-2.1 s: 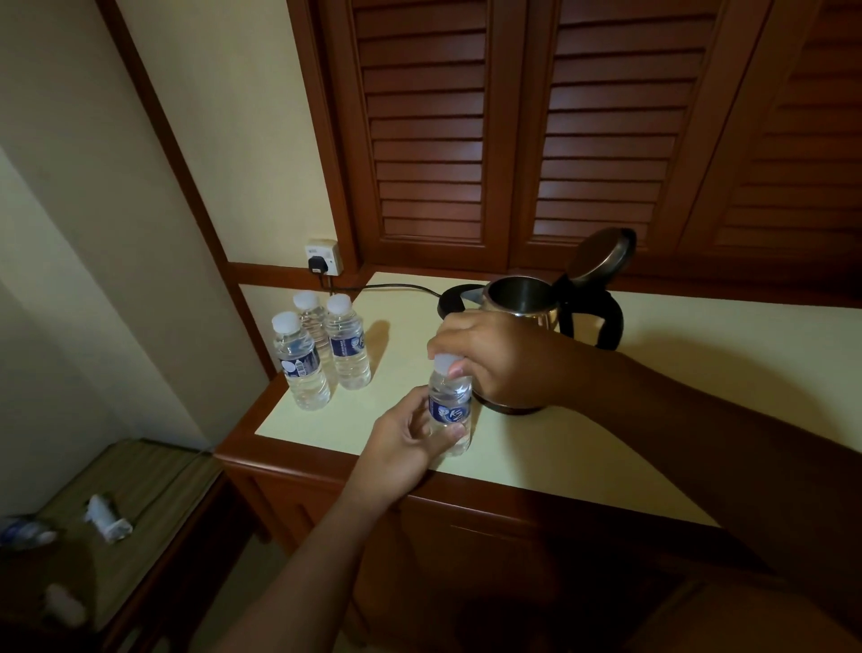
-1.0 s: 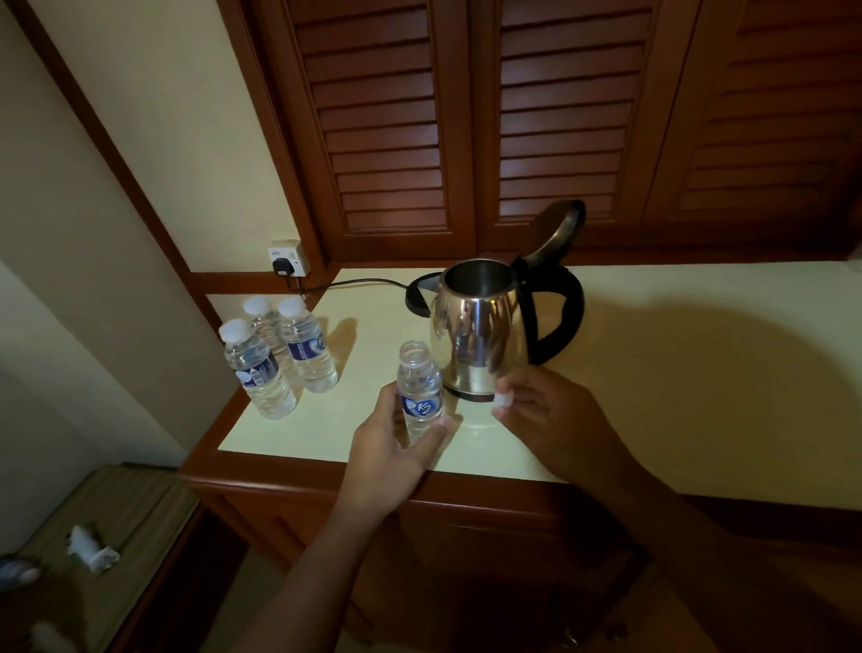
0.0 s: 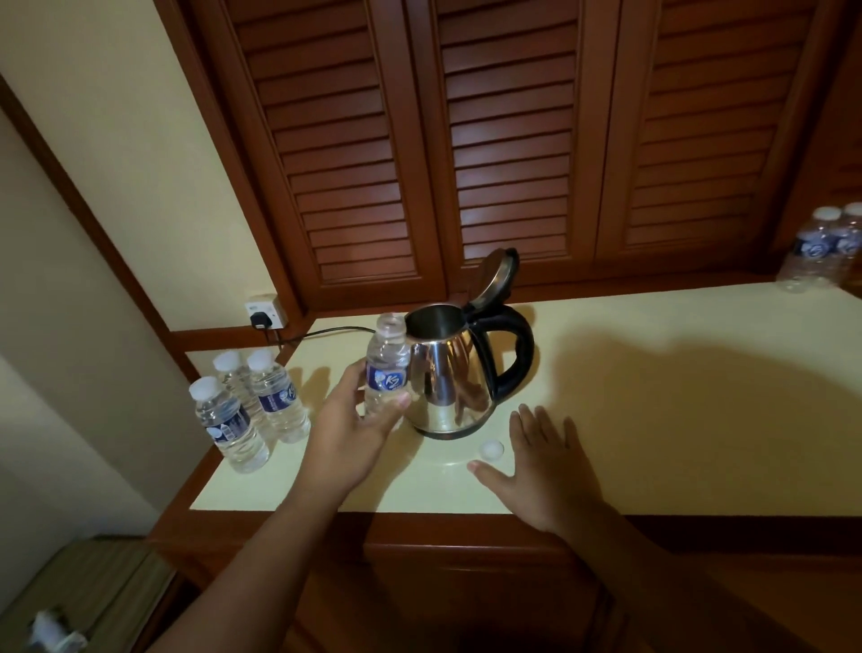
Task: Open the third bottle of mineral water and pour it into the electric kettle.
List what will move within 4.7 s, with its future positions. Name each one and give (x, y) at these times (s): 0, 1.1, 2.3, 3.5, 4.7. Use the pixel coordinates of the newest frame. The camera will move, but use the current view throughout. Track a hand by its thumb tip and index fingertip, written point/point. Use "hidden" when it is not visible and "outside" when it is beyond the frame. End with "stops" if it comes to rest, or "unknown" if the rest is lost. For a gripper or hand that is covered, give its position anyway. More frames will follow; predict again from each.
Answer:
clear water bottle with blue label: (387, 369) (368, 309) (388, 296) (443, 455) (437, 457)
white bottle cap: (492, 450) (492, 450) (494, 445) (499, 438) (487, 429)
left hand: (404, 396)/(386, 362) (350, 331)/(359, 280) (348, 314)/(393, 264) (444, 476)/(436, 445) (425, 439)/(438, 461)
right hand: (474, 461)/(513, 404) (478, 456)/(507, 406) (488, 455)/(490, 432) (491, 461)/(490, 433) (494, 431)/(481, 409)

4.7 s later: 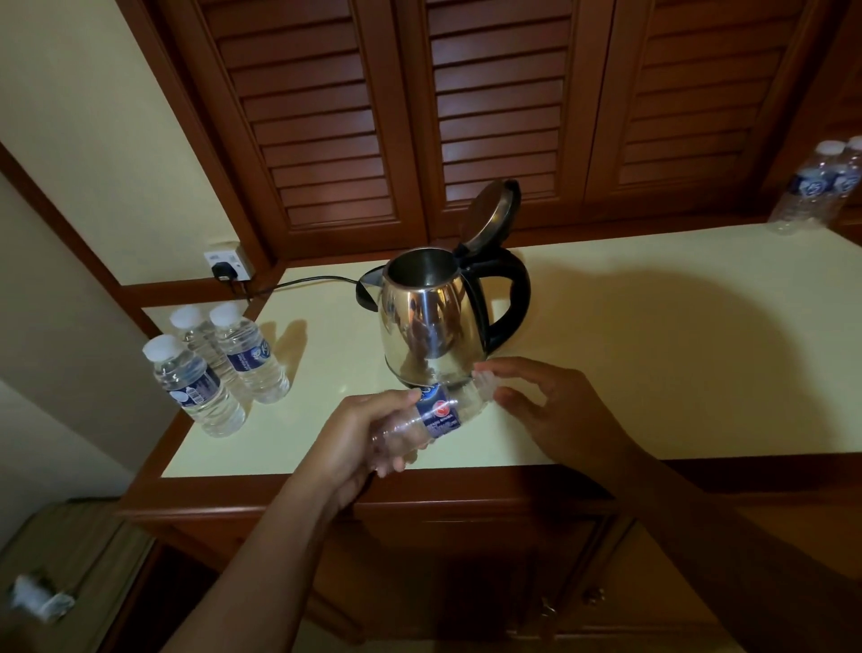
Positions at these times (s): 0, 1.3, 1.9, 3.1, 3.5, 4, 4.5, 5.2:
clear water bottle with blue label: (431, 415) (468, 374) (589, 344) (840, 208) (838, 210) (844, 206) (844, 205) (856, 202)
white bottle cap: (485, 384) (508, 315) (618, 281) outside outside outside outside outside
left hand: (418, 396)/(431, 417) (461, 402)/(457, 362) (589, 386)/(581, 333) outside/(836, 209) (861, 227)/(823, 215) outside/(830, 222) outside/(828, 225) (734, 271)/(747, 240)
right hand: (492, 385)/(477, 363) (502, 309)/(492, 328) (611, 310)/(616, 271) outside outside outside outside (792, 266)/(773, 241)

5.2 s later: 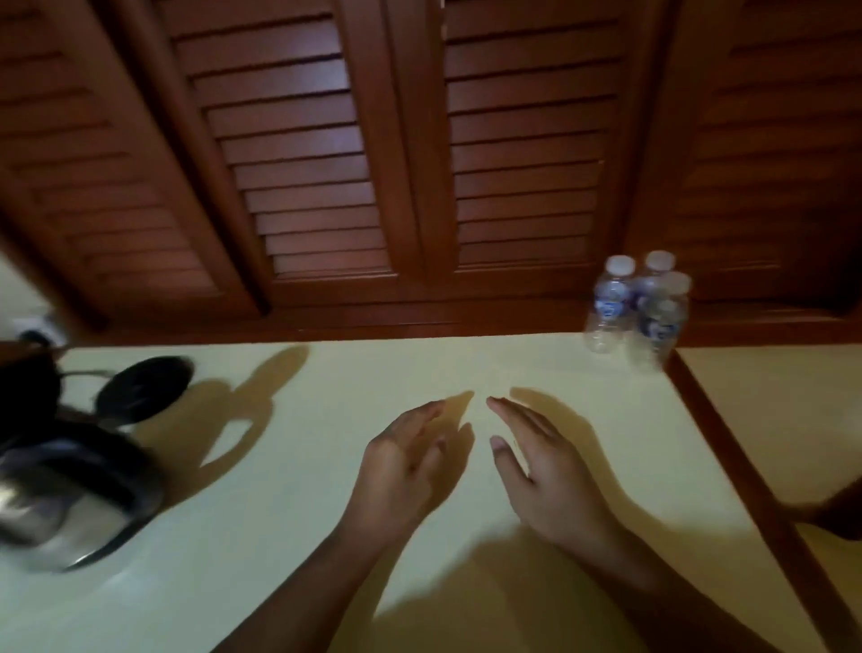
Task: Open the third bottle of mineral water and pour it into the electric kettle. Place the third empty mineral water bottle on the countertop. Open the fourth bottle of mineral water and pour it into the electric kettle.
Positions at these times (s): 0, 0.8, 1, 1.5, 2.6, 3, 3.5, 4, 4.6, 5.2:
white bottle cap: outside outside outside outside outside outside outside outside (39, 625) (39, 625)
left hand: (439, 435)/(453, 399) outside outside outside outside outside outside outside outside outside
right hand: (494, 441)/(486, 400) outside outside outside outside outside outside outside (19, 642)/(123, 555) (22, 638)/(139, 544)

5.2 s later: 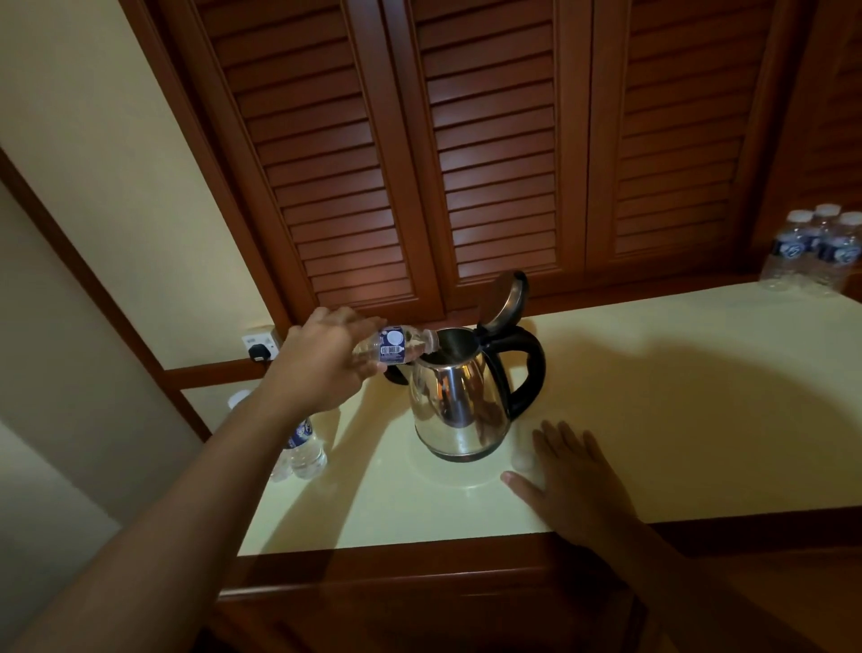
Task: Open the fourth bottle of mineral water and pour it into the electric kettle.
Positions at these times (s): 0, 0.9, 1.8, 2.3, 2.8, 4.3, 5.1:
clear water bottle with blue label: (381, 346) (402, 331) (394, 330) (393, 327) (408, 435) (825, 364) outside
white bottle cap: (521, 458) (521, 458) (524, 460) (524, 459) (518, 457) hidden outside
left hand: (385, 358)/(380, 310) (356, 348)/(400, 301) (353, 357)/(388, 304) (354, 359)/(380, 306) (428, 448)/(412, 402) (798, 354)/(818, 409) outside
right hand: (509, 470)/(534, 424) (516, 467)/(524, 430) (521, 470)/(519, 445) (524, 470)/(521, 446) (514, 471)/(511, 448) outside outside

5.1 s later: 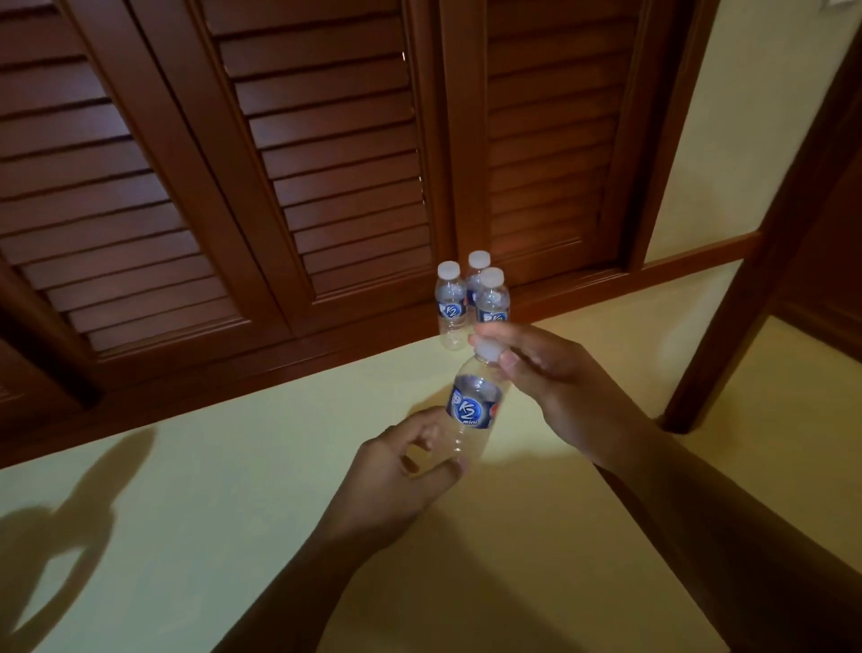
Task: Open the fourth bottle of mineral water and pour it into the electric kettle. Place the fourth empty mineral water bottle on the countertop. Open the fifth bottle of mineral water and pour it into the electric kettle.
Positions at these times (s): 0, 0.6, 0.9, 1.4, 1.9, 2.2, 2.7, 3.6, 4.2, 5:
clear water bottle with blue label: (471, 404) (455, 327) (458, 327) stops
white bottle cap: (490, 346) (450, 290) (453, 291) stops
left hand: (461, 460)/(456, 409) (471, 355)/(447, 337) (472, 356)/(448, 342) (460, 365)/(438, 349) (245, 551)/(242, 496) outside outside outside outside outside
right hand: (499, 353)/(476, 330) (506, 350)/(520, 325) (503, 353)/(510, 328) (502, 375)/(508, 344) (291, 557)/(273, 500) outside outside outside outside outside

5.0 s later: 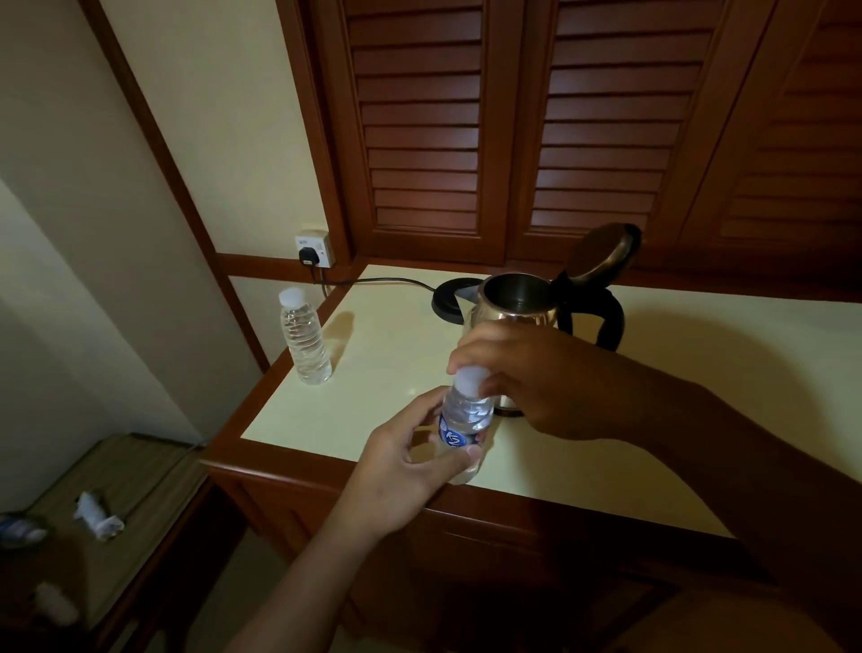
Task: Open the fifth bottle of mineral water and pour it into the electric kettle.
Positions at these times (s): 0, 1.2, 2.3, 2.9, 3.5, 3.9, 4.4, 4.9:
clear water bottle with blue label: (463, 424) (485, 397) (451, 275) (449, 258) (461, 252) (471, 249) (460, 287) (481, 439)
white bottle cap: (471, 380) (570, 436) (566, 433) (566, 433) (566, 433) (566, 433) (574, 424) (546, 432)
left hand: (472, 448)/(464, 392) (495, 416)/(488, 360) (439, 289)/(463, 231) (419, 304)/(467, 242) (438, 286)/(489, 236) (447, 285)/(504, 234) (483, 298)/(465, 241) (492, 471)/(497, 411)
right hand: (499, 384)/(447, 367) (567, 449)/(566, 453) (552, 439)/(592, 396) (553, 439)/(592, 395) (553, 441)/(591, 396) (560, 440)/(578, 401) (575, 435)/(569, 423) (545, 449)/(538, 415)

